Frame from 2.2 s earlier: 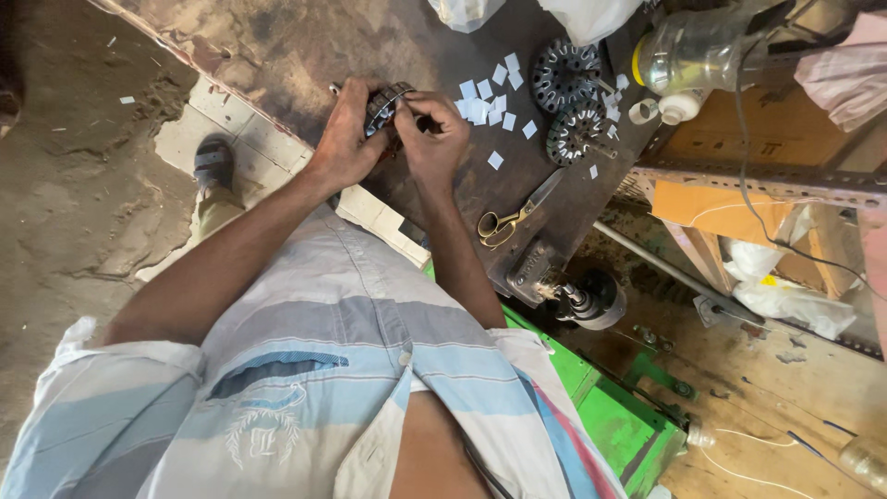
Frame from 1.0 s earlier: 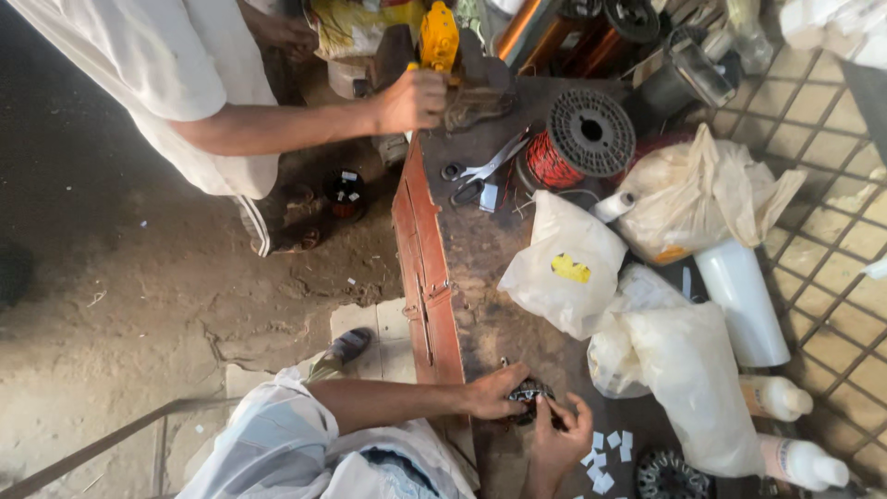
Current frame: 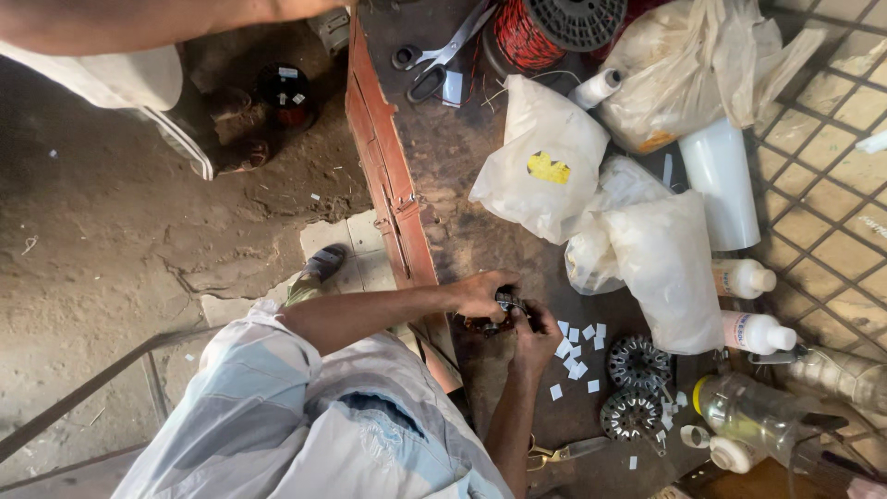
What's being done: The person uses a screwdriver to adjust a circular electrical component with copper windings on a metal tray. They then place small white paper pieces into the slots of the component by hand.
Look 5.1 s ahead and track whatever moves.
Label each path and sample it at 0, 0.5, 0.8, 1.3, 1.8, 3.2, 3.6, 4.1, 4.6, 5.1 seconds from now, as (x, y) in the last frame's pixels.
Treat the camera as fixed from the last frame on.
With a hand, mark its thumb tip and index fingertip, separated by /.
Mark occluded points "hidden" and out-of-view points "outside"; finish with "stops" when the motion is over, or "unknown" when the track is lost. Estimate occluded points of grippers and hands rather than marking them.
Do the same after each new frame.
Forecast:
round stator with copper windings: (510, 305) (511, 304) (480, 337) (467, 369) (474, 322) (500, 335) (501, 334) (506, 335) (499, 337) (493, 333)
small white paper piece: hidden hidden hidden hidden (533, 344) (511, 333) (513, 330) (521, 334) hidden hidden
left hand: (498, 320)/(512, 293) (503, 318)/(514, 294) (481, 352)/(489, 325) (465, 387)/(477, 371) (478, 317)/(481, 303) (495, 340)/(515, 331) (495, 343)/(521, 313) (499, 342)/(518, 319) (495, 344)/(509, 320) (502, 329)/(503, 314)
right hand: (516, 310)/(525, 300) (516, 311)/(524, 305) (493, 354)/(504, 343) (469, 394)/(482, 383) (531, 348)/(541, 341) (513, 337)/(514, 339) (516, 336)/(516, 338) (514, 341)/(523, 337) (532, 342)/(545, 338) (539, 349)/(552, 346)

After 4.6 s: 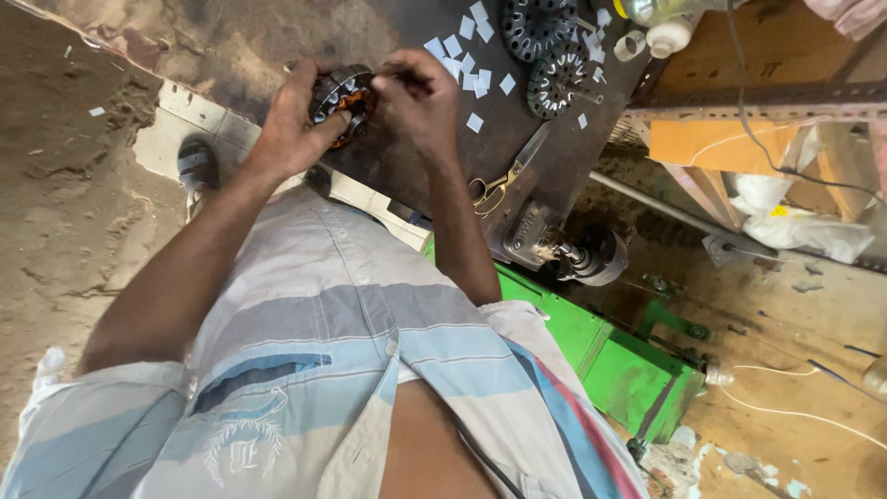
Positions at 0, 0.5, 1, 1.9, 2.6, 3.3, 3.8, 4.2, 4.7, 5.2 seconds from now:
round stator with copper windings: (344, 103) (336, 104) (329, 91) (339, 100) (346, 96) (341, 103) (332, 103) (327, 102) (332, 100) (345, 97)
small white paper piece: hidden (422, 71) (344, 83) (349, 92) (356, 84) hidden hidden hidden hidden hidden
small white paper piece: hidden hidden hidden hidden hidden (426, 74) (412, 66) (408, 64) (363, 85) (352, 84)
left hand: (347, 115)/(337, 72) (340, 90)/(327, 70) (328, 100)/(312, 60) (342, 117)/(328, 66) (345, 115)/(332, 76) (343, 89)/(325, 81) (334, 88)/(320, 66) (336, 96)/(327, 50) (328, 98)/(315, 58) (345, 98)/(342, 64)
right hand: (386, 75)/(397, 55) (411, 73)/(421, 56) (346, 97)/(350, 84) (357, 90)/(362, 92) (358, 100)/(359, 85) (425, 65)/(433, 50) (407, 69)/(421, 44) (402, 65)/(419, 43) (364, 101)/(368, 86) (358, 88)/(362, 88)

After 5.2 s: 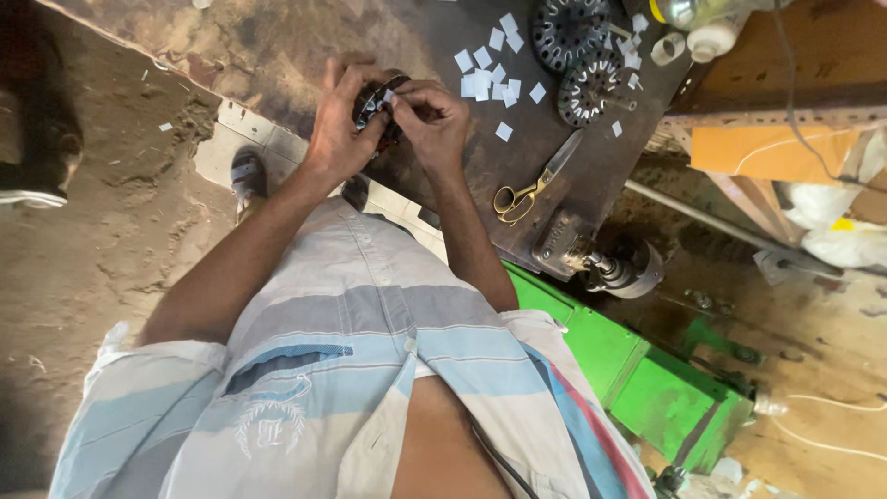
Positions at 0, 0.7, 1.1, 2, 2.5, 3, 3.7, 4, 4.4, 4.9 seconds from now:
round stator with copper windings: (381, 108) (422, 26) (401, 11) (377, 101) (376, 106) (404, 161) (403, 165) (387, 156) (370, 123) (370, 116)
left hand: (381, 109)/(379, 77) (426, 36)/outside (396, 12)/outside (377, 114)/(367, 75) (382, 121)/(363, 87) (401, 184)/(398, 163) (398, 189)/(400, 161) (392, 169)/(393, 136) (367, 122)/(365, 90) (368, 96)/(357, 86)
right hand: (394, 99)/(397, 99) (404, 24)/(406, 25) (393, 3)/outside (384, 94)/(405, 54) (384, 109)/(385, 67) (412, 173)/(425, 149) (406, 178)/(423, 155) (399, 160)/(415, 133) (367, 101)/(381, 72) (465, 94)/(474, 85)

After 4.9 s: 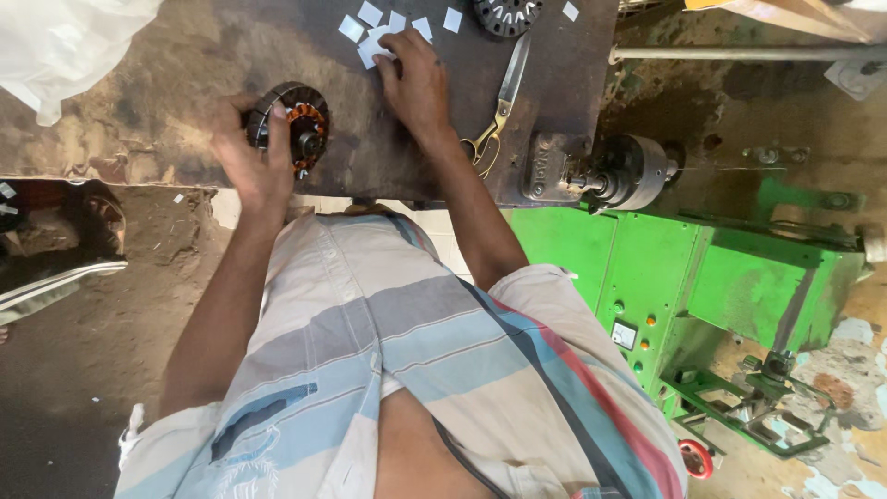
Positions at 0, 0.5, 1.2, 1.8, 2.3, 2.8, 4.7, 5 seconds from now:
round stator with copper windings: (290, 128) (288, 124) (285, 130) (290, 121) (298, 116) (294, 110) (295, 116) (294, 118)
small white paper piece: (370, 55) (381, 57) (295, 105) (300, 98) (306, 86) (294, 95) hidden hidden
left hand: (276, 109)/(261, 105) (292, 117)/(254, 77) (289, 129)/(267, 96) (298, 126)/(263, 83) (308, 125)/(278, 89) (294, 127)/(276, 89) (289, 99)/(275, 89) (301, 111)/(269, 74)
right hand: (376, 54)/(382, 39) (360, 54)/(358, 42) (303, 121)/(300, 101) (312, 94)/(315, 99) (317, 90)/(320, 93) (299, 98)/(302, 99) (337, 60)/(327, 49) (369, 196)/(363, 166)

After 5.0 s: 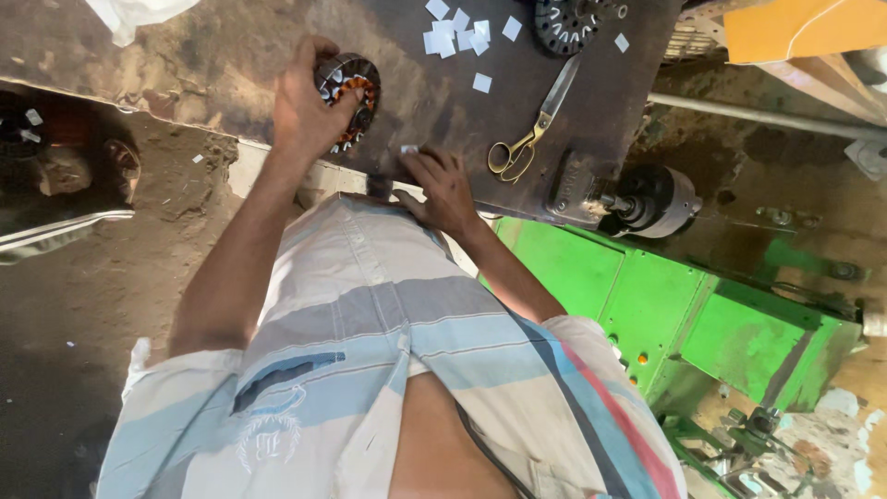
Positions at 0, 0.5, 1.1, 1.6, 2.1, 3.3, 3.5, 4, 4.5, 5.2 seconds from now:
small white paper piece: (409, 150) (382, 85) (358, 82) (355, 78) (352, 74) hidden hidden hidden hidden hidden
small white paper piece: hidden hidden hidden hidden hidden (372, 71) (359, 80) (357, 78) (351, 74) hidden
small white paper piece: hidden hidden hidden hidden hidden (420, 46) (420, 46) (420, 46) (420, 46) (418, 115)
left hand: (354, 92)/(332, 51) (344, 100)/(320, 57) (349, 98)/(344, 71) (346, 99)/(330, 59) (352, 104)/(334, 68) (359, 89)/(336, 59) (352, 95)/(337, 61) (350, 101)/(338, 56) (355, 99)/(341, 62) (358, 94)/(336, 70)
right hand: (400, 187)/(401, 157) (390, 106)/(390, 91) (365, 84)/(369, 85) (357, 75)/(362, 76) (355, 82)/(359, 59) (376, 88)/(378, 72) (363, 92)/(367, 79) (367, 80)/(371, 81) (359, 78)/(361, 69) (381, 58)/(395, 19)

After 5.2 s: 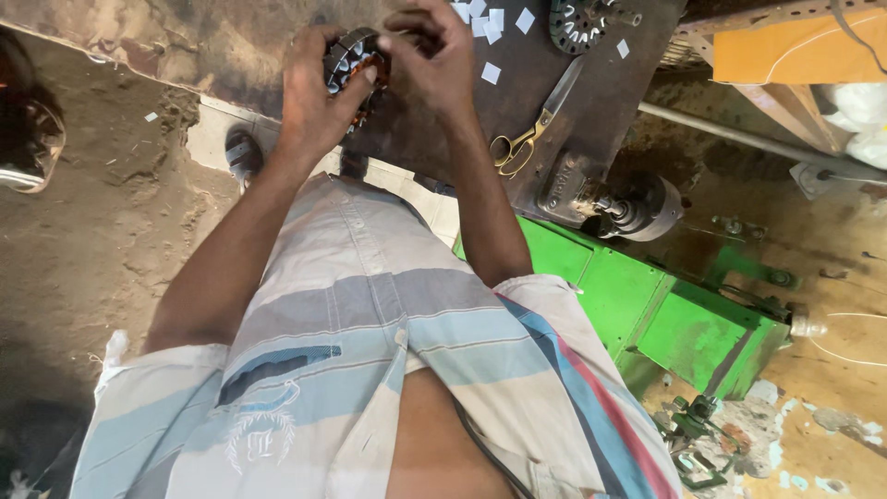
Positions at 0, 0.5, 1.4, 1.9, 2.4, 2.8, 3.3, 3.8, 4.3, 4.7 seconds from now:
small white paper piece: (420, 99) (413, 141) (360, 64) (361, 60) (361, 53) (358, 52) hidden hidden hidden hidden
left hand: (362, 71)/(341, 41) (353, 57)/(338, 41) (349, 80)/(350, 50) (357, 83)/(335, 25) (357, 83)/(330, 28) (356, 84)/(336, 47) (356, 83)/(347, 54) (360, 85)/(344, 54) (356, 56)/(335, 41) (348, 55)/(331, 40)
right hand: (389, 34)/outside (402, 175)/(402, 148) (365, 78)/(370, 60) (370, 64)/(375, 67) (369, 56)/(373, 61) (365, 54)/(370, 62) (366, 65)/(367, 50) (363, 57)/(373, 47) (465, 20)/(476, 15) (451, 25)/(461, 13)

